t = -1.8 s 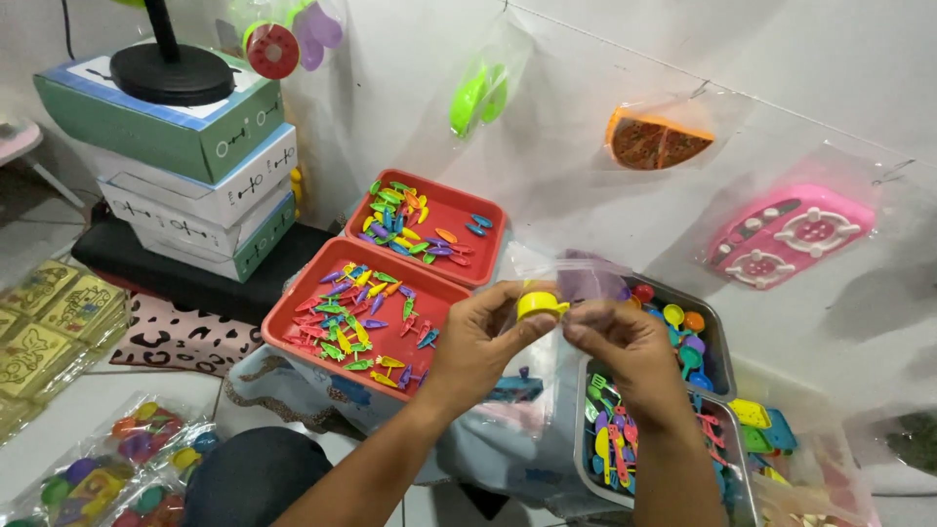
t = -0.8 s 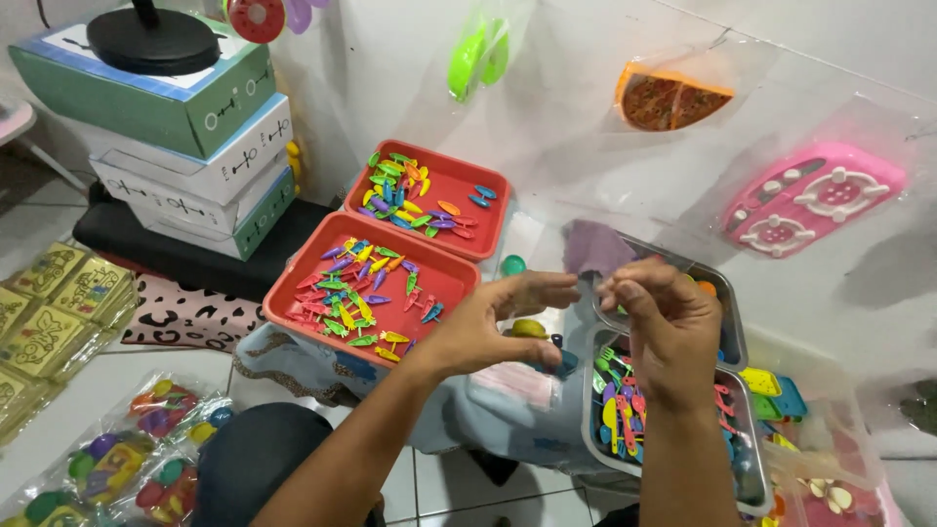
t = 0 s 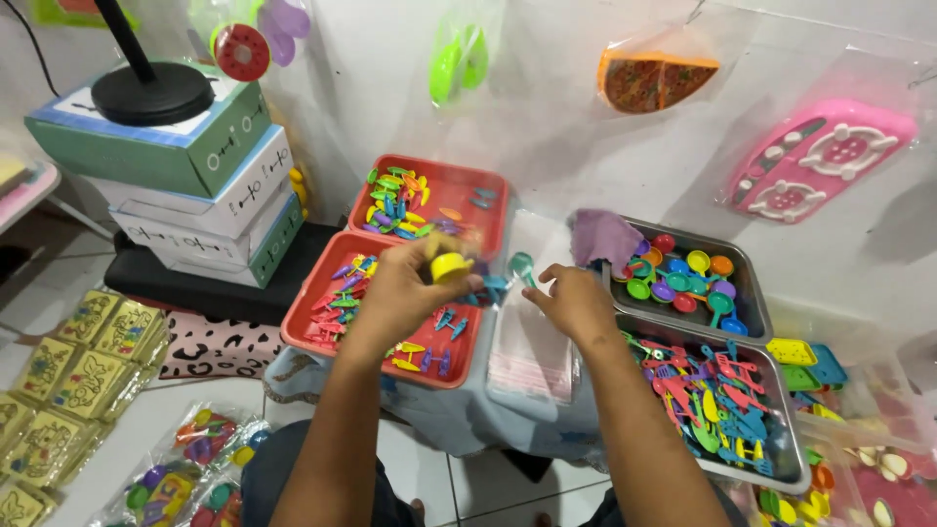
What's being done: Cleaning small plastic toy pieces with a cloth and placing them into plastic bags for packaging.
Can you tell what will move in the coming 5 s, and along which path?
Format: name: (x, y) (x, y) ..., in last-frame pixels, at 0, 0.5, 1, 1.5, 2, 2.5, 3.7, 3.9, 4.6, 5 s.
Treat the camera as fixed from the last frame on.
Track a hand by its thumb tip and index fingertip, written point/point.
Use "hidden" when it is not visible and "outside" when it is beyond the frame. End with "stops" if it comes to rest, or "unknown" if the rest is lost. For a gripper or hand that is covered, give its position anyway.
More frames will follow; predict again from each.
clear plastic bag of toy pieces: (480, 281) (498, 297) (527, 324) (541, 332) (538, 332) (539, 329) (542, 340) (540, 340) (535, 297) (523, 291)
yellow toy cup: (449, 268) (471, 288) (495, 314) (509, 325) (505, 325) (508, 325) (519, 323) (519, 322) (517, 304) (502, 300)
teal toy frying pan: (521, 265) (529, 255) (770, 250) (696, 248) (686, 277) (645, 293) (581, 307) (561, 336) (550, 312) (532, 310)
left hand: (481, 290)/(467, 262) (495, 318)/(487, 288) (513, 340)/(516, 312) (524, 351)/(531, 321) (521, 351)/(528, 319) (525, 353)/(534, 321) (543, 354)/(545, 323) (541, 352)/(539, 327) (506, 274)/(527, 268) (496, 266)/(503, 258)
right hand: (531, 295)/(544, 285) (557, 288)/(552, 271) (837, 259)/(862, 247) (723, 260)/(747, 240) (717, 277)/(738, 251) (660, 280)/(673, 253) (624, 257)/(617, 223) (586, 290)/(580, 266) (575, 284)/(569, 273) (576, 281)/(575, 269)

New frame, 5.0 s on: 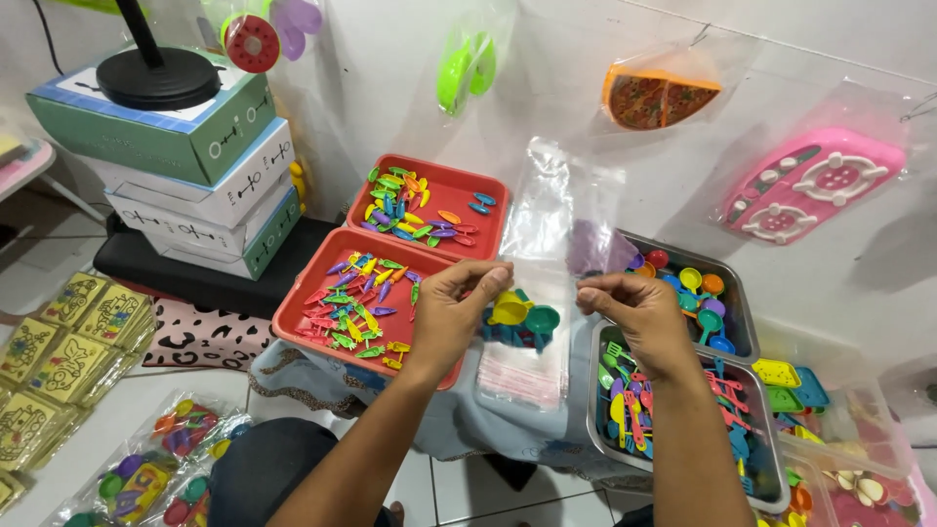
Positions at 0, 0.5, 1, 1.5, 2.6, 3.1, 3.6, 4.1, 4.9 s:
clear plastic bag of toy pieces: (530, 300) (529, 301) (531, 306) (558, 320) (549, 311) (533, 352) (576, 353) (578, 317) outside
yellow toy cup: (508, 307) (512, 301) (511, 309) (537, 301) (529, 289) (502, 347) (540, 350) (552, 308) outside
teal toy frying pan: (542, 319) (546, 310) (547, 313) (573, 304) (567, 291) (536, 339) (575, 341) (596, 308) outside
left hand: (506, 274)/(513, 267) (506, 275)/(499, 270) (499, 282)/(471, 255) (547, 343)/(549, 314) (533, 305)/(529, 295) (556, 320)/(552, 270) (635, 282)/(630, 272) (590, 372)/(567, 322) outside
right hand: (582, 293)/(581, 282) (590, 290)/(596, 268) (585, 290)/(585, 283) (641, 260)/(627, 244) (563, 351)/(564, 315) (555, 392)/(555, 350) (582, 394)/(581, 353) (587, 373)/(594, 325) (399, 507)/(368, 459)

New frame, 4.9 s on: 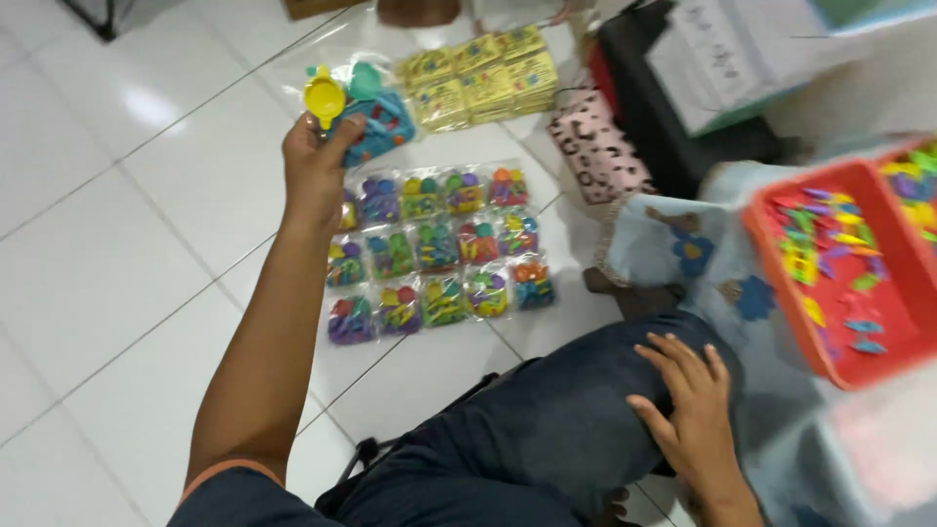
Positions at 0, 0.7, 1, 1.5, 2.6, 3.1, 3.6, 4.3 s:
clear plastic bag of toy pieces: (359, 105) (368, 263) (378, 272) hidden hidden hidden hidden hidden
yellow toy cup: (324, 98) (355, 257) (368, 269) hidden hidden hidden hidden hidden
teal toy frying pan: (365, 81) (376, 253) (387, 264) hidden hidden hidden hidden hidden
blue toy stove with yellow burners: hidden hidden hidden hidden outside outside outside (898, 398)
left hand: (357, 123)/(348, 110) (370, 270)/(359, 268) (376, 278)/(347, 281) (478, 242)/(472, 214) unknown
right hand: (626, 399)/(638, 349) (630, 366)/(632, 352) (596, 361)/(596, 343) (662, 515)/(671, 506) outside outside outside outside

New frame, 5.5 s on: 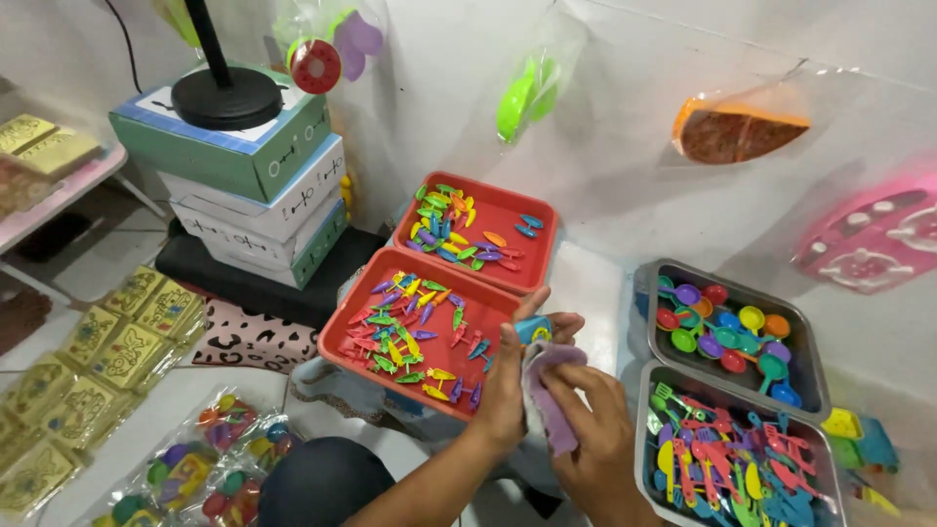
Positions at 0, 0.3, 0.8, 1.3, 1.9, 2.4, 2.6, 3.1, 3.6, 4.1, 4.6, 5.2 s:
blue toy stove with yellow burners: (533, 346) (529, 351) (538, 360) (519, 359) (524, 360) (531, 371) (533, 375) (540, 385) (544, 366) (526, 360) (532, 359) (544, 366)
purple cleaning cloth: (550, 395) (538, 401) (541, 413) (534, 407) (535, 413) (554, 383) (555, 386) (565, 374) (549, 381) (541, 406) (527, 422) (531, 429)
left hand: (501, 327)/(545, 289) (500, 326)/(546, 293) (503, 333)/(555, 301) (477, 325)/(538, 295) (484, 328)/(541, 298) (533, 351)/(570, 319) (550, 366)/(591, 346) (516, 350)/(562, 343) (535, 337)/(573, 314) (490, 339)/(543, 327) (500, 340)/(553, 332) (511, 351)/(564, 349)
right hand: (549, 416)/(545, 368) (543, 427)/(536, 379) (547, 428)/(539, 389) (529, 430)/(534, 398) (532, 434)/(528, 406) (520, 440)/(545, 367) (524, 439)/(545, 371) (520, 437)/(576, 358) (535, 429)/(573, 380) (526, 439)/(554, 398) (524, 448)/(529, 403) (521, 447)/(534, 399)

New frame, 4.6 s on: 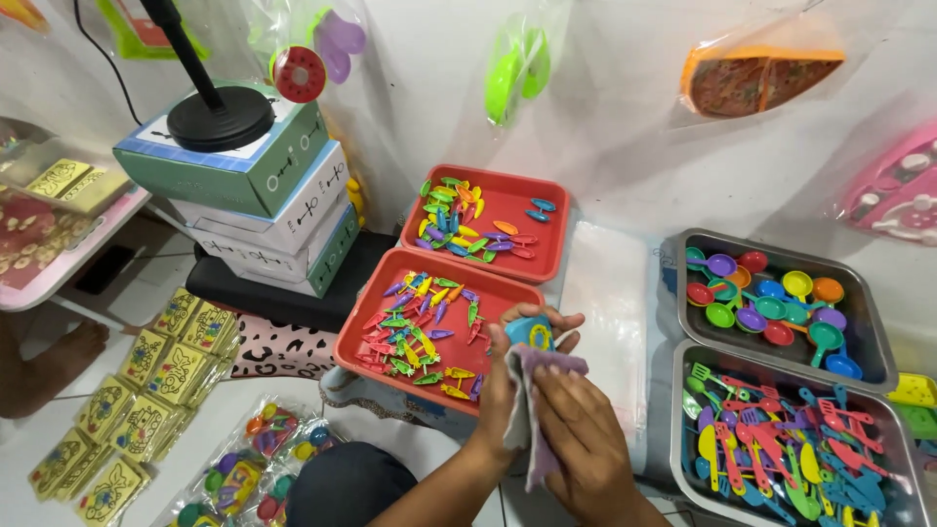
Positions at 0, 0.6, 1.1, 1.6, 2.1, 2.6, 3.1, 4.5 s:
blue toy stove with yellow burners: (529, 346) (540, 351) (544, 348) (542, 345) (527, 349) (523, 348) (527, 333) (589, 378)
purple cleaning cloth: (539, 410) (542, 416) (557, 394) (556, 405) (550, 415) (561, 410) (544, 381) (618, 362)
left hand: (488, 329)/(548, 314) (497, 340)/(557, 332) (564, 362)/(581, 312) (512, 342)/(559, 298) (481, 335)/(536, 299) (473, 324)/(525, 300) (495, 320)/(539, 298) (575, 370)/(586, 312)
right hand: (533, 438)/(531, 391) (528, 438)/(534, 387) (528, 437)/(587, 374) (547, 426)/(589, 375) (530, 448)/(555, 409) (547, 422)/(581, 382) (546, 415)/(543, 363) (608, 376)/(617, 352)

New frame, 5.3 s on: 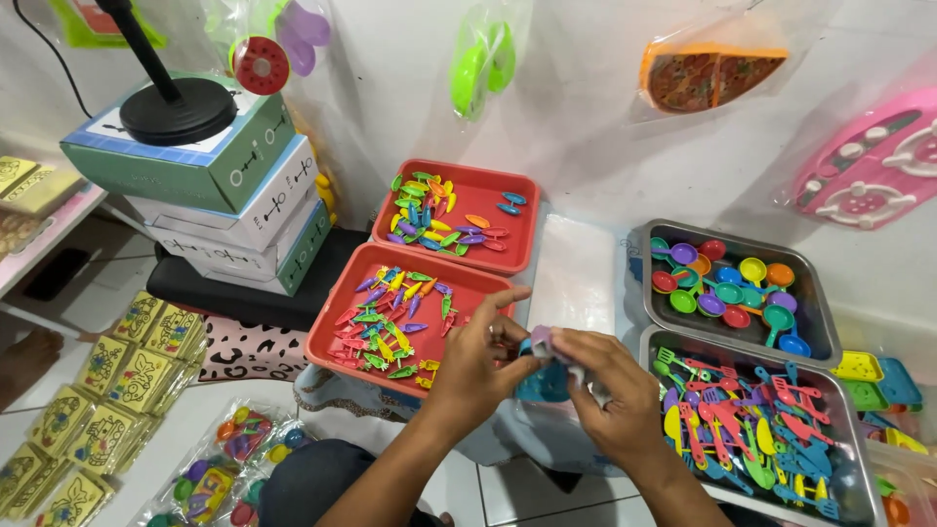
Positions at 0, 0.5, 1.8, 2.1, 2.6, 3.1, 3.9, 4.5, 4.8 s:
blue toy stove with yellow burners: (543, 373) (545, 354) (560, 385) (546, 397) (573, 363) (510, 334) (511, 339) (516, 325) (493, 308)
purple cleaning cloth: (565, 360) (589, 357) (588, 360) (583, 367) (599, 333) (598, 365) (551, 360) (559, 345) (530, 359)
left hand: (539, 361)/(523, 289) (555, 357)/(551, 335) (565, 368)/(538, 335) (553, 367)/(543, 360) (591, 394)/(561, 319) (499, 336)/(541, 318) (497, 321)/(532, 284) (497, 333)/(537, 311) (475, 319)/(518, 290)
right hand: (567, 380)/(557, 337) (577, 372)/(585, 340) (581, 377)/(585, 349) (580, 393)/(571, 350) (601, 361)/(605, 324) (648, 326)/(630, 315) (540, 410)/(546, 389) (539, 413)/(530, 342) (524, 419)/(509, 354)

